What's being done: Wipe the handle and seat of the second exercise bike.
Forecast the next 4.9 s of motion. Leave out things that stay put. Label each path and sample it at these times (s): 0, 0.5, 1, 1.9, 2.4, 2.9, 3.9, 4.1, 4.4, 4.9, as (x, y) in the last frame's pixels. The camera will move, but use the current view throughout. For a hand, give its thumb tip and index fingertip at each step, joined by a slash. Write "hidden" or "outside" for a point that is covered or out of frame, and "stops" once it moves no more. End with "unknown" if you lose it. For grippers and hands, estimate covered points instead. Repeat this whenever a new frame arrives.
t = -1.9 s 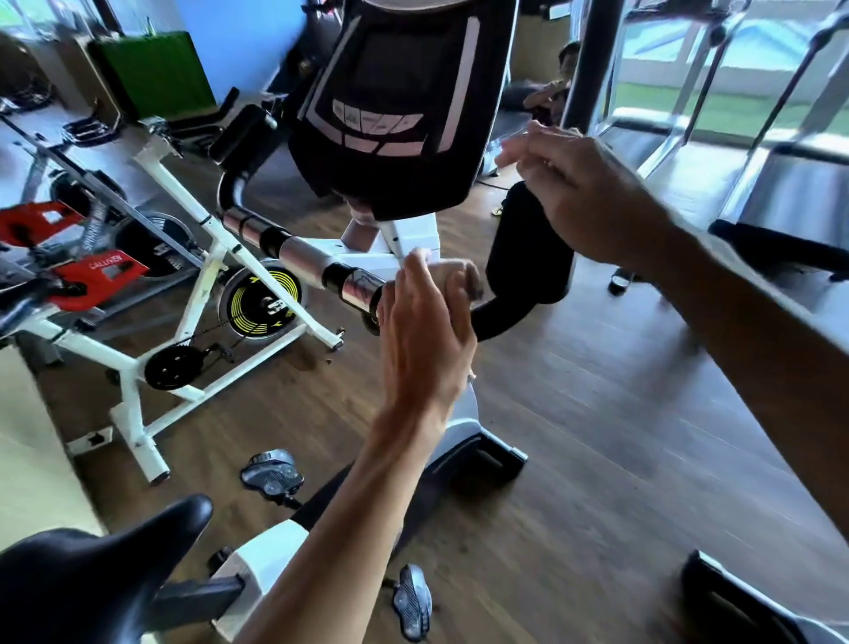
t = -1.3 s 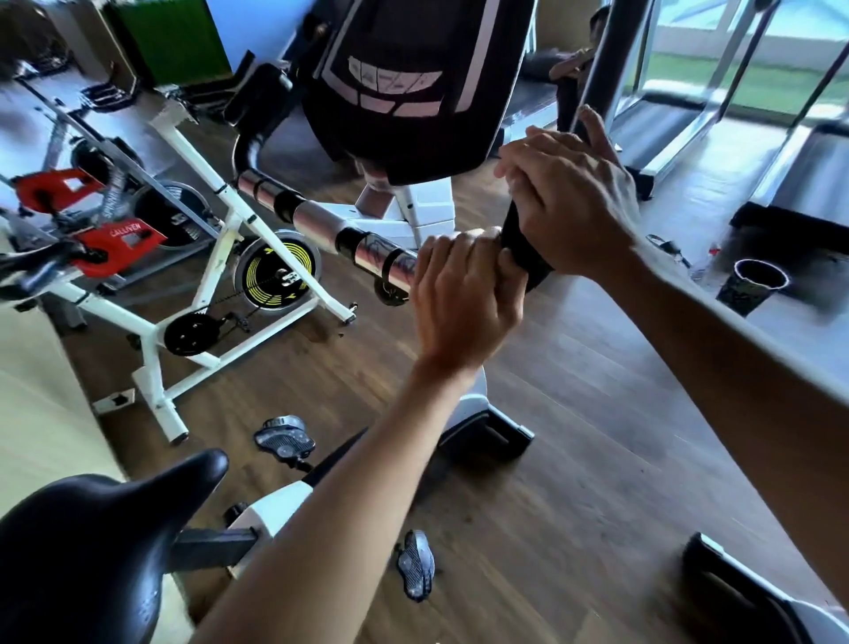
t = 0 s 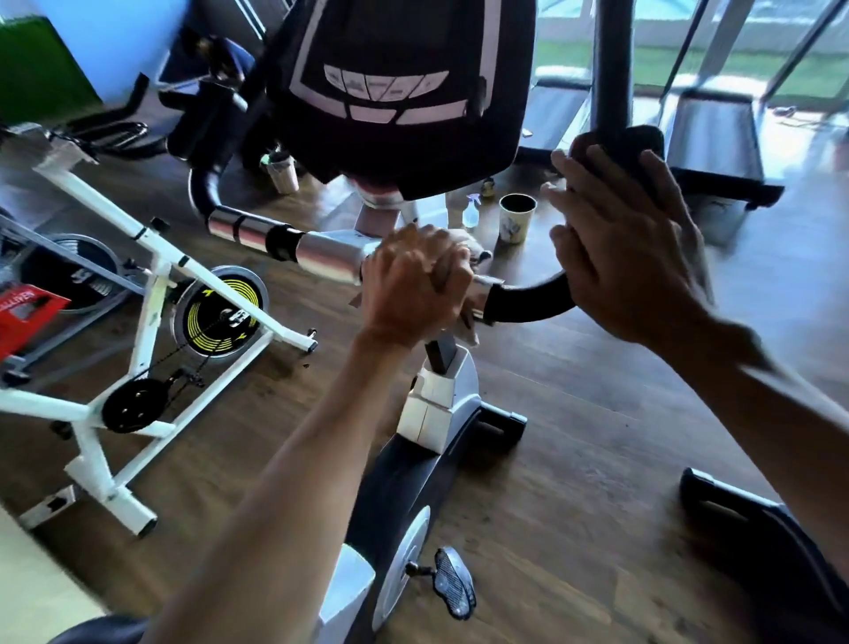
pale pinkish-gray cleaning cloth: (464, 285) (441, 287) (504, 297) (512, 295) (572, 334) (569, 331) (552, 320) (529, 333) (407, 409) outside
left hand: (446, 240)/(450, 244) (439, 241)/(439, 242) (500, 261)/(493, 261) (506, 268)/(495, 270) (566, 251)/(542, 267) (558, 248)/(543, 276) (542, 242)/(530, 266) (487, 258)/(496, 273) (375, 394)/(360, 338) outside/(44, 623)
right hand: (562, 230)/(553, 197) (475, 294)/(492, 250) (550, 265)/(526, 209) (590, 229)/(611, 158) (597, 230)/(604, 163) (601, 231)/(608, 161) (601, 285)/(590, 218) (573, 324)/(548, 286) (384, 384)/(369, 388) outside

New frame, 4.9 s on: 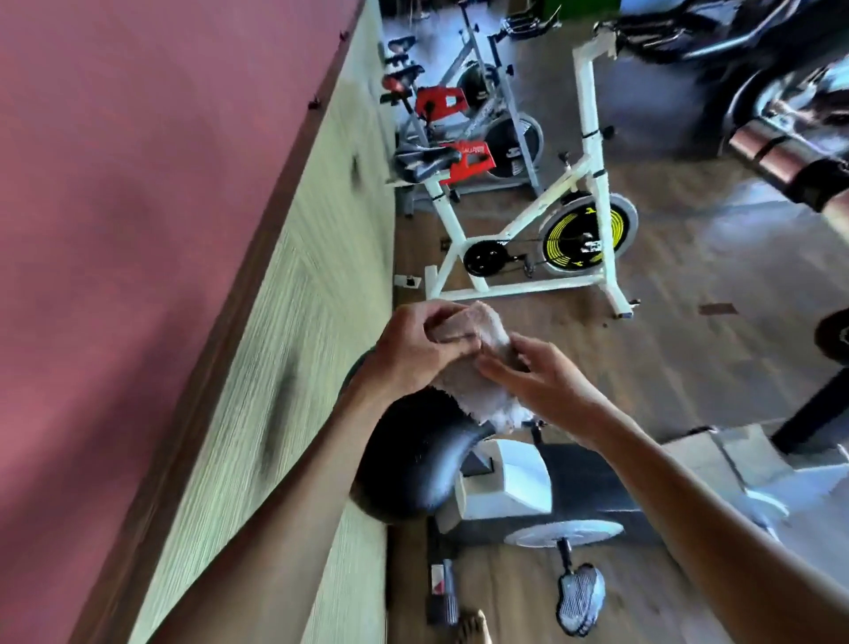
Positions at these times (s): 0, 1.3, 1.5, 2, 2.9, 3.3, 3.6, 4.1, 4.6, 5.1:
pale pinkish-gray cleaning cloth: (478, 365) (403, 370) (404, 389) (406, 375) (401, 379) (408, 439) (385, 456) (408, 464) (462, 415) (454, 404)
left hand: (475, 344)/(473, 320) (345, 369)/(340, 365) (338, 368)/(332, 364) (332, 370)/(321, 365) (280, 400)/(308, 385) (283, 402)/(323, 394) (268, 409)/(311, 395) (312, 413)/(341, 394) (355, 411)/(354, 396) (376, 416)/(354, 390)
right hand: (476, 366)/(490, 376) (358, 362)/(380, 323) (384, 378)/(379, 339) (384, 361)/(380, 338) (370, 366)/(359, 350) (379, 448)/(358, 420) (341, 486)/(319, 449) (380, 486)/(370, 442) (442, 412)/(429, 378) (430, 400)/(429, 359)

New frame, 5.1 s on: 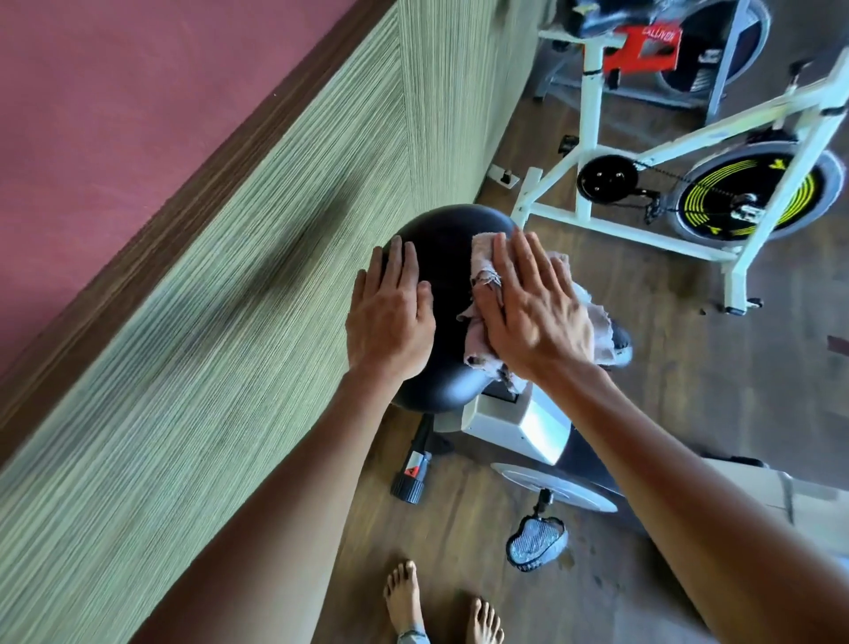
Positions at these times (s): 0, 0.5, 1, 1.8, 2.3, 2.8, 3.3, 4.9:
pale pinkish-gray cleaning cloth: (517, 308) (549, 321) (540, 322) (515, 297) (492, 258) (490, 256) (482, 234) (411, 327)
left hand: (418, 283)/(404, 245) (421, 284)/(402, 244) (422, 285)/(402, 249) (461, 243)/(436, 211) (457, 237)/(437, 206) (451, 235)/(430, 206) (447, 189)/(420, 173) (467, 320)/(439, 258)
right hand: (492, 290)/(510, 241) (524, 296)/(536, 247) (507, 292)/(519, 244) (511, 265)/(519, 224) (490, 224)/(505, 194) (485, 223)/(482, 196) (477, 184)/(459, 179) (511, 279)/(511, 255)

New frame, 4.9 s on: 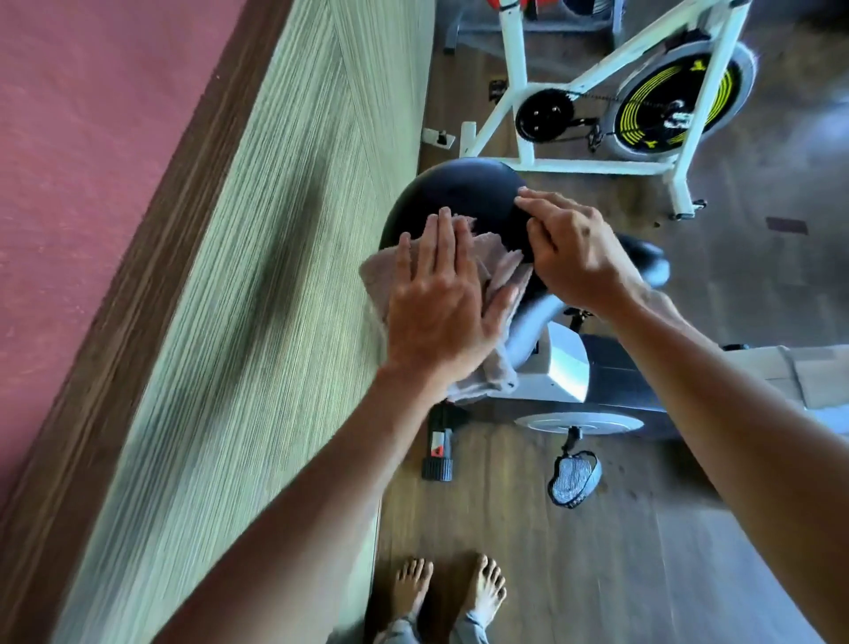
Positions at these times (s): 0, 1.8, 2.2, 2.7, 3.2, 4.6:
pale pinkish-gray cleaning cloth: (444, 303) (501, 397) (506, 376) (568, 332) (585, 328) (541, 359)
left hand: (507, 278)/(452, 224) (397, 311)/(446, 267) (398, 324)/(455, 303) (485, 347)/(483, 334) (489, 317)/(471, 338) (529, 378)/(512, 340)
right hand: (534, 225)/(520, 203) (466, 409)/(463, 363) (485, 393)/(470, 339) (566, 325)/(520, 283) (567, 319)/(522, 285) (514, 374)/(544, 325)

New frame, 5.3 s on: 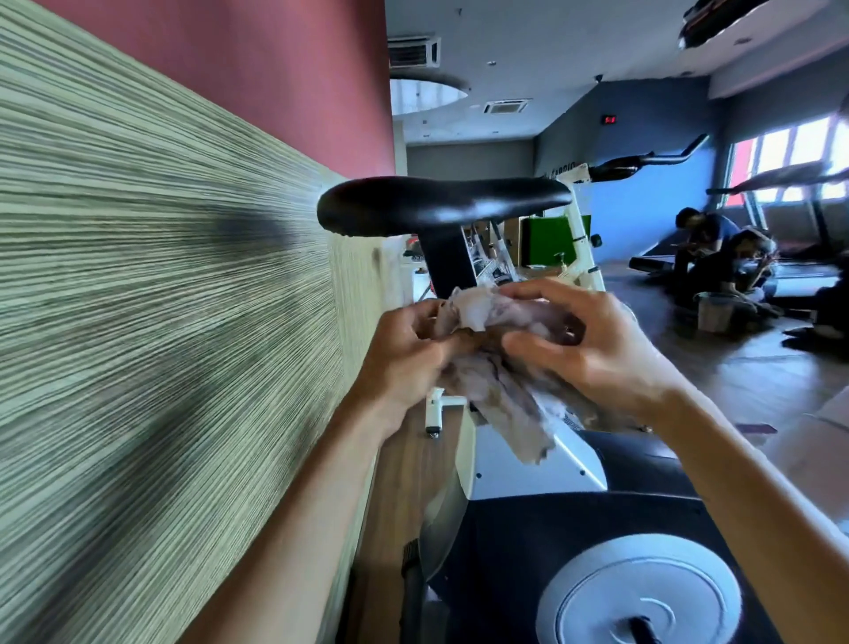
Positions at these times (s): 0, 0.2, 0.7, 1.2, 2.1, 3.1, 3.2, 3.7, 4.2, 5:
pale pinkish-gray cleaning cloth: (507, 361) (463, 353) (377, 263) (308, 221) (386, 197) (478, 189) (484, 187) (426, 192) (436, 197) (498, 197)
left hand: (475, 342)/(465, 331) (454, 335)/(440, 330) (369, 234)/(341, 233) (324, 202)/(321, 202) (470, 215)/(443, 173) (520, 206)/(521, 153) (532, 194)/(531, 156) (496, 223)/(460, 165) (503, 158)/(456, 191) (534, 149)/(508, 200)
right hand: (498, 352)/(491, 297) (445, 421)/(456, 301) (404, 270)/(407, 235) (389, 173)/(377, 166) (486, 129)/(451, 141) (592, 209)/(560, 181) (603, 208)/(568, 191) (541, 190)/(517, 177) (508, 174)/(505, 198) (551, 151)/(536, 169)

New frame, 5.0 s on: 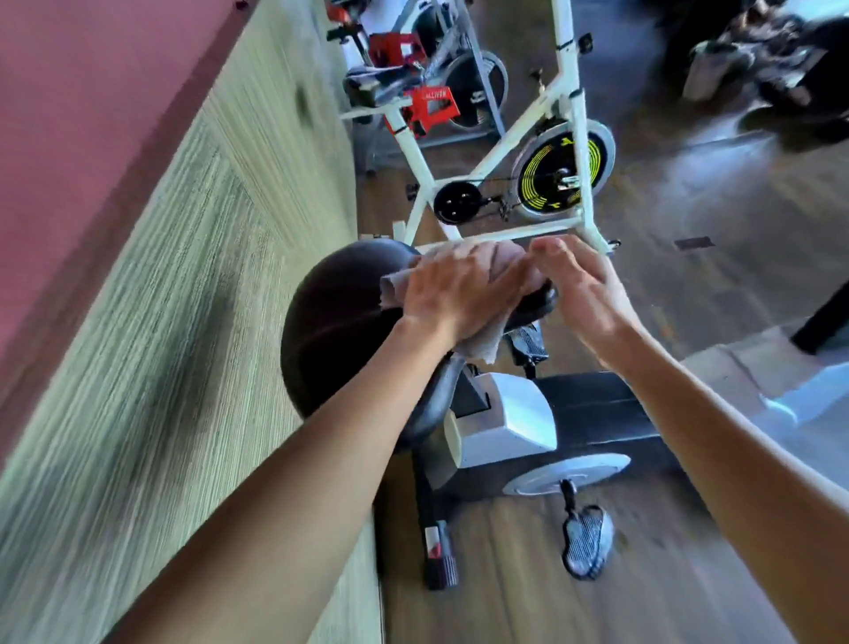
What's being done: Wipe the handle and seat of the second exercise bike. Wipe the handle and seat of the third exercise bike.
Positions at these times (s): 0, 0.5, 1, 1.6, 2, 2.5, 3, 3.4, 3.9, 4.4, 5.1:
pale pinkish-gray cleaning cloth: (475, 292) (395, 358) outside hidden hidden hidden hidden hidden hidden hidden hidden
left hand: (519, 257)/(485, 260) (461, 363)/(433, 304) outside unknown
right hand: (540, 249)/(521, 256) (495, 312)/(484, 295) outside unknown

